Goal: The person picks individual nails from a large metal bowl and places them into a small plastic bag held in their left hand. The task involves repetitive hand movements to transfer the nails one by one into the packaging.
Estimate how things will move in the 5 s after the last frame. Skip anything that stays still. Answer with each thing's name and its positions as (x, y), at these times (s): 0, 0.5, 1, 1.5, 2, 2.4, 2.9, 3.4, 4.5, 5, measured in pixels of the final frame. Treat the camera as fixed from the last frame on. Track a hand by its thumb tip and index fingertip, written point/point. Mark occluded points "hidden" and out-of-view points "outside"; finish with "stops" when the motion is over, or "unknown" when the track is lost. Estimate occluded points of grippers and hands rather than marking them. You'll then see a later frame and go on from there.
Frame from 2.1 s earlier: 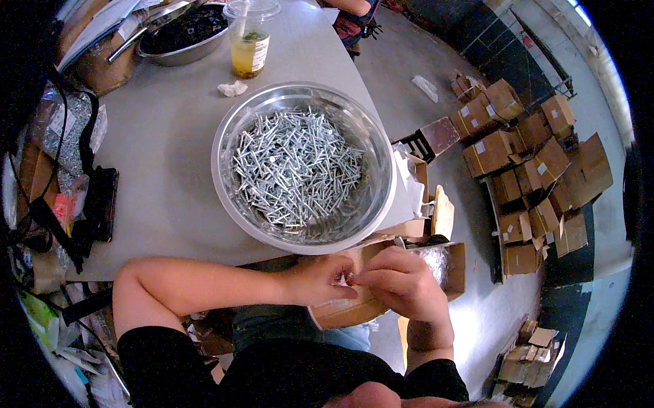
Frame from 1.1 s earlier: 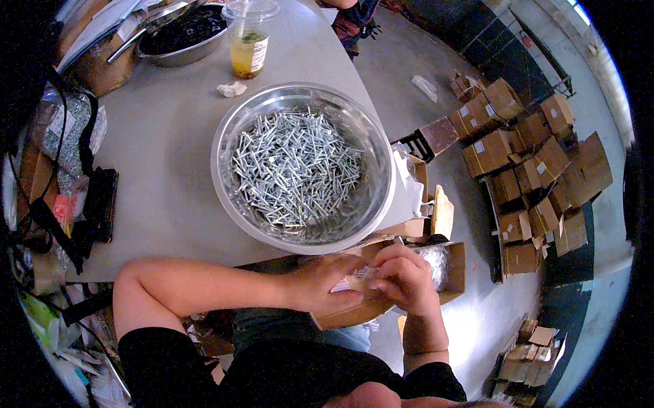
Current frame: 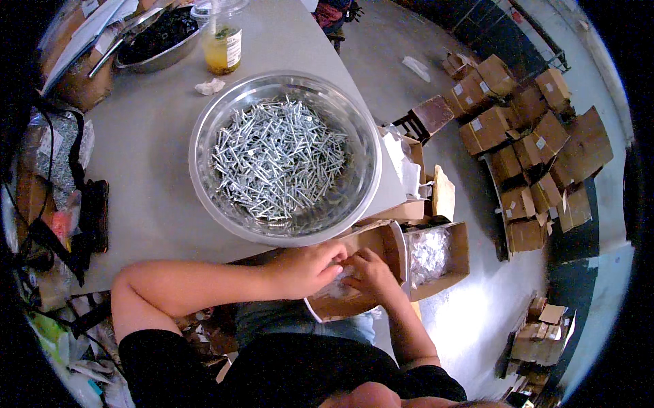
small clear plastic bag: (340, 280) (336, 279) (332, 283) (336, 281) (336, 278) (339, 278) (337, 271) (337, 264) (335, 267) (344, 275)
pinch of silver nails: hidden hidden hidden hidden (301, 189) (321, 193) (310, 192) (319, 201) (336, 265) hidden
left hand: (341, 272)/(341, 260) (334, 284)/(336, 270) (341, 279)/(341, 273) (346, 287)/(342, 281) (354, 291)/(345, 284) (355, 289)/(344, 283) (358, 289)/(349, 278) (355, 286)/(338, 274) (359, 287)/(361, 261) (344, 270)/(341, 264)
right hand: (350, 275)/(354, 263) (348, 281)/(351, 274) (329, 212)/(323, 195) (309, 202)/(302, 191) (320, 195)/(305, 186) (331, 194)/(322, 183) (326, 193)/(315, 189) (336, 198)/(325, 197) (355, 275)/(350, 264) (348, 275)/(354, 266)

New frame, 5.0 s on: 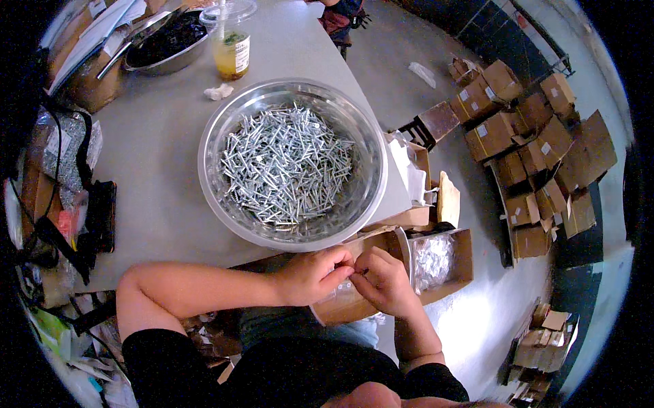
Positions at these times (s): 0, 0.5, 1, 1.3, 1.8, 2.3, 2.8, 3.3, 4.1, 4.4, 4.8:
small clear plastic bag: (349, 279) (432, 254) hidden hidden hidden hidden hidden hidden hidden hidden hidden
small clear plastic bag: hidden hidden (343, 282) (349, 279) (342, 280) (344, 276) (342, 272) (343, 272) (339, 276) (340, 269) (352, 279)
pinch of silver nails: hidden hidden hidden hidden hidden (333, 207) (343, 194) (306, 187) (333, 271) (338, 270) hidden
left hand: (350, 274)/(347, 269) (349, 273)/(349, 265) (340, 285)/(340, 270) (343, 284)/(346, 275) (351, 288)/(348, 283) (359, 284)/(349, 280) (358, 288)/(350, 285) (362, 295)/(345, 281) (361, 304)/(366, 273) (364, 287)/(361, 256) (352, 278)/(348, 274)
right hand: (353, 280)/(360, 271) (421, 264)/(431, 266) (352, 286)/(354, 276) (352, 284)/(362, 272) (317, 258)/(317, 217) (352, 215)/(342, 204) (356, 197)/(351, 190) (317, 193)/(314, 186) (348, 286)/(343, 271) (356, 281)/(352, 270) (358, 282)/(364, 275)

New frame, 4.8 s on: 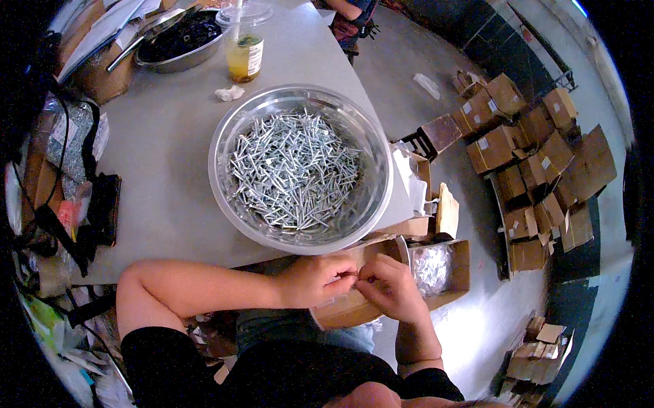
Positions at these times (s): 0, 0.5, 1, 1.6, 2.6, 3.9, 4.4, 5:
small clear plastic bag: (354, 285) (425, 275) hidden hidden hidden hidden hidden hidden
small clear plastic bag: hidden hidden (343, 284) (337, 286) (345, 282) (340, 287) (359, 280) (437, 264)
pinch of silver nails: hidden hidden hidden hidden (350, 229) (339, 286) hidden hidden
left hand: (353, 283)/(350, 279) (351, 275)/(349, 273) (348, 275)/(349, 266) (348, 280)/(350, 273) (355, 290)/(346, 286) (357, 314)/(356, 291) (355, 281)/(353, 274) (352, 274)/(355, 266)
right hand: (358, 287)/(365, 281) (416, 277)/(423, 278) (344, 282)/(347, 270) (371, 263)/(378, 246) (371, 236)/(361, 228) (358, 295)/(351, 284) (363, 283)/(369, 277) (430, 265)/(439, 268)

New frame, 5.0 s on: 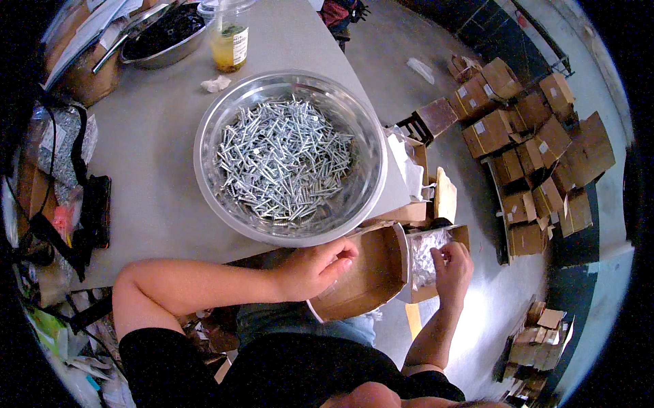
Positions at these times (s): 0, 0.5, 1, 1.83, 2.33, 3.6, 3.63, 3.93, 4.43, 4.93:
small clear plastic bag: hidden hidden (346, 273) (338, 277) (334, 277) (336, 273) (336, 273) (339, 269) (336, 264) (338, 258)
pinch of silver nails: hidden hidden hidden hidden (338, 232) (325, 237) (326, 237) (339, 234) (313, 210) (315, 213)
left hand: (349, 265)/(351, 256) (347, 274)/(349, 263) (340, 276)/(344, 267) (345, 277)/(346, 271) (346, 273)/(345, 268) (352, 291)/(341, 283) (352, 294)/(341, 285) (357, 288)/(344, 277) (359, 277)/(340, 269) (357, 268)/(352, 251)
right hand: (430, 253)/(438, 255) (334, 274)/(327, 262) (355, 275)/(358, 268) (348, 228)/(349, 199) (344, 243)/(336, 227) (342, 239)/(333, 230) (343, 239)/(336, 231) (353, 239)/(348, 230) (319, 209)/(314, 206) (327, 215)/(317, 213)

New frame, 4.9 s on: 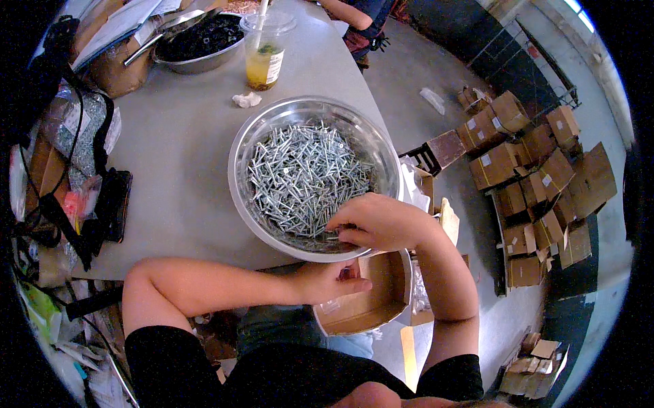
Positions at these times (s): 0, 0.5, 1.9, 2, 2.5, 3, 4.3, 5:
pinch of silver nails: (332, 233) (337, 238) (360, 241) (362, 243) (354, 283) (345, 284) hidden hidden
left hand: (365, 287)/(360, 271) (369, 288)/(352, 278) (367, 286)/(365, 273) (367, 287)/(364, 274) (360, 296)/(355, 280) (362, 314)/(378, 279) (354, 283)/(354, 274) (354, 294)/(358, 282)
right hand: (343, 236)/(334, 233) (345, 235)/(344, 237) (375, 266)/(364, 253) (377, 267)/(366, 255) (370, 286)/(364, 278) (359, 303)/(354, 286) (414, 283)/(418, 281) (364, 293)/(369, 287)

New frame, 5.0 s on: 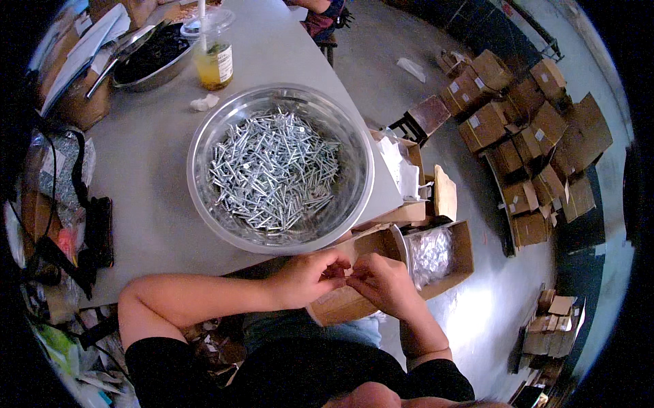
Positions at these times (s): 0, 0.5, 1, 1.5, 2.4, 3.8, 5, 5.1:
small clear plastic bag: (346, 274) (332, 280) (333, 274) (335, 272) (333, 282) (347, 281) hidden hidden
pinch of silver nails: hidden hidden (313, 206) (334, 213) (331, 280) hidden hidden hidden
left hand: (344, 281)/(347, 267) (344, 283)/(344, 278) (351, 277)/(345, 275) (352, 279)/(346, 277) (356, 304)/(347, 283) (343, 281)/(342, 278) stops
right hand: (354, 278)/(358, 271) (328, 203)/(319, 199) (335, 206)/(320, 201) (355, 217)/(339, 209) (344, 293)/(337, 279) (352, 286)/(356, 283) (355, 280)/(362, 272) (371, 266)/(377, 257)

